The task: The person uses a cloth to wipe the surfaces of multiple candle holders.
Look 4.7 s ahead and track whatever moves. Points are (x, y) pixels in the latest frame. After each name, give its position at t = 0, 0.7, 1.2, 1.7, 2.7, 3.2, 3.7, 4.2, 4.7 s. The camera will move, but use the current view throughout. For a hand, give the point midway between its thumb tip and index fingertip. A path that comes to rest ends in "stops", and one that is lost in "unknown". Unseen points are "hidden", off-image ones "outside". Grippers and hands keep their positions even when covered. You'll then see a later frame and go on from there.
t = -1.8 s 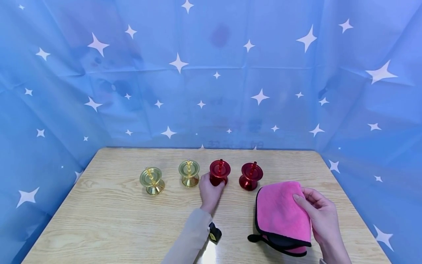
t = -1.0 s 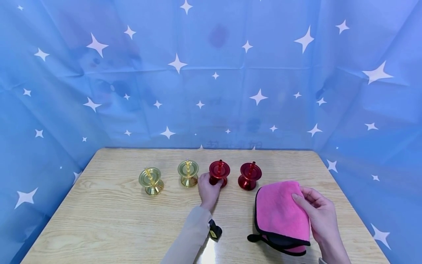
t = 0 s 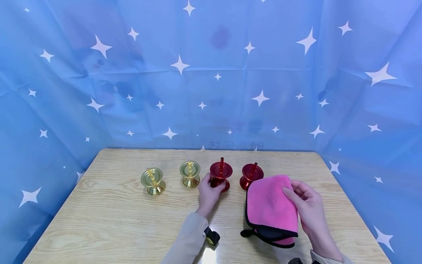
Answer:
pink cloth with black trim: (271, 209) (257, 198) (257, 193) (254, 190) (258, 186) (250, 192) (253, 187) (249, 195) (245, 191)
red metal candle holder: (220, 175) (227, 179) (234, 182) (234, 179) (233, 184) (232, 179) stops
left hand: (227, 180) (231, 185) (238, 189) (238, 187) (239, 191) (235, 184) (237, 189) (235, 186) (236, 185)
right hand: (288, 185) (277, 176) (269, 171) (265, 175) (269, 172) (255, 176) (265, 175) (257, 180) (254, 183)

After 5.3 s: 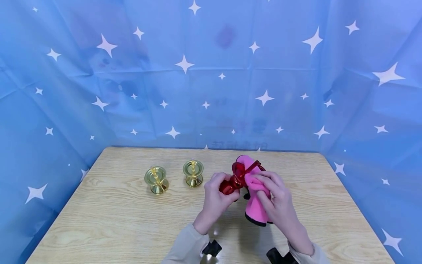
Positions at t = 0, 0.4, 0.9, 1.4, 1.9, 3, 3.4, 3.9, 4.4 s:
pink cloth with black trim: (255, 191) (257, 192) (254, 197) (263, 195) (267, 201) (257, 200) (249, 210) (248, 214) (253, 213)
red metal candle holder: (236, 179) (237, 180) (235, 178) (245, 193) (246, 195) (239, 182) (238, 181) (238, 179) (246, 179)
left hand: (241, 186) (241, 189) (239, 187) (246, 203) (245, 204) (242, 191) (242, 190) (243, 189) (250, 192)

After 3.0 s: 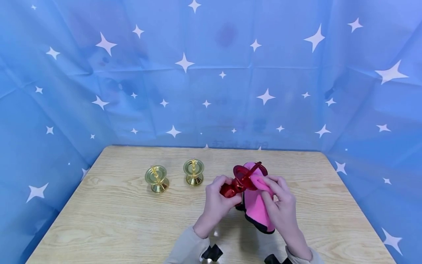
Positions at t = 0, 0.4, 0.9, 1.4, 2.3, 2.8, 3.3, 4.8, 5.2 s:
pink cloth with black trim: (258, 199) (250, 209) (249, 213) (254, 213) (253, 210) (252, 208) (251, 198) (246, 203) (250, 198)
red metal candle holder: (239, 182) (239, 181) (239, 179) (247, 178) (250, 172) (249, 172) (241, 168) (248, 167) (243, 168)
left hand: (243, 191) (242, 190) (244, 188) (250, 191) (245, 182) (245, 182) (238, 181) stops
right hand: (265, 183) (261, 183) (257, 185) (265, 184) (269, 180) (267, 180) (256, 187) (252, 177) (247, 184)

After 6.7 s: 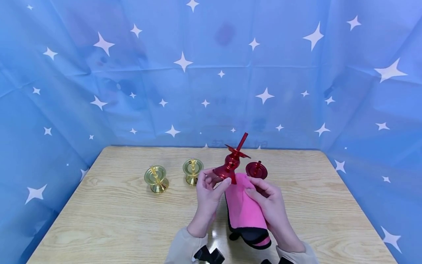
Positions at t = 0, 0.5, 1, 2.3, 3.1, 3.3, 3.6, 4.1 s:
pink cloth with black trim: (246, 210) (243, 210) (243, 209) (245, 208) (253, 202) (256, 206) (259, 206) (267, 207)
red metal candle holder: (231, 162) (237, 164) (234, 165) (233, 169) (227, 168) (224, 168) (225, 169) (227, 171)
left hand: (229, 175) (236, 175) (237, 176) (240, 176) (234, 173) stops
right hand: (250, 182) (258, 181) (259, 182) (258, 181) (268, 179) (271, 180) (275, 181) (284, 181)

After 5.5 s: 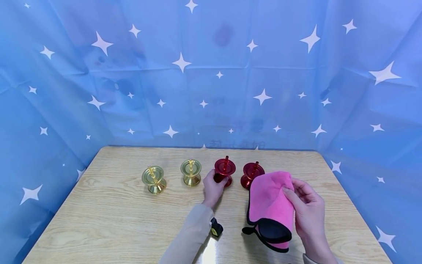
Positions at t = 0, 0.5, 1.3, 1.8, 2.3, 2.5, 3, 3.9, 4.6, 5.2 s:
pink cloth with black trim: (270, 210) (269, 209) (268, 209) (268, 209) (269, 209) (269, 209) (269, 209) (264, 206) (252, 198) (253, 192)
gold metal candle holder: (191, 172) (191, 172) (191, 172) (191, 172) (191, 172) (191, 171) (191, 172) (194, 171) (210, 173) (231, 182)
left hand: (230, 175) (230, 175) (225, 181) (209, 184) (196, 179) (196, 179) (197, 178) (202, 175) (217, 180) (235, 189)
right hand: (290, 183) (290, 183) (289, 182) (288, 182) (288, 182) (288, 182) (287, 182) (283, 180) (270, 174) (268, 169)

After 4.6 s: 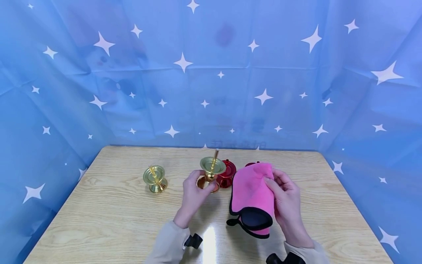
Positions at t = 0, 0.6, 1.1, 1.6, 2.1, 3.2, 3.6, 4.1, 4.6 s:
pink cloth with black trim: (253, 198) (254, 191) (251, 189) (254, 190) (264, 185) (260, 191) (242, 194) (246, 197) (252, 188)
gold metal candle holder: (211, 172) (232, 181) (234, 179) (236, 183) (235, 181) (232, 178) (231, 176) (231, 178) (232, 181)
left hand: (218, 180) (236, 189) (239, 187) (244, 189) (238, 188) (236, 186) (235, 182) (235, 184) (238, 186)
right hand: (271, 174) (269, 169) (261, 171) (259, 177) (275, 168) (266, 173) (251, 180) (251, 186) (256, 181)

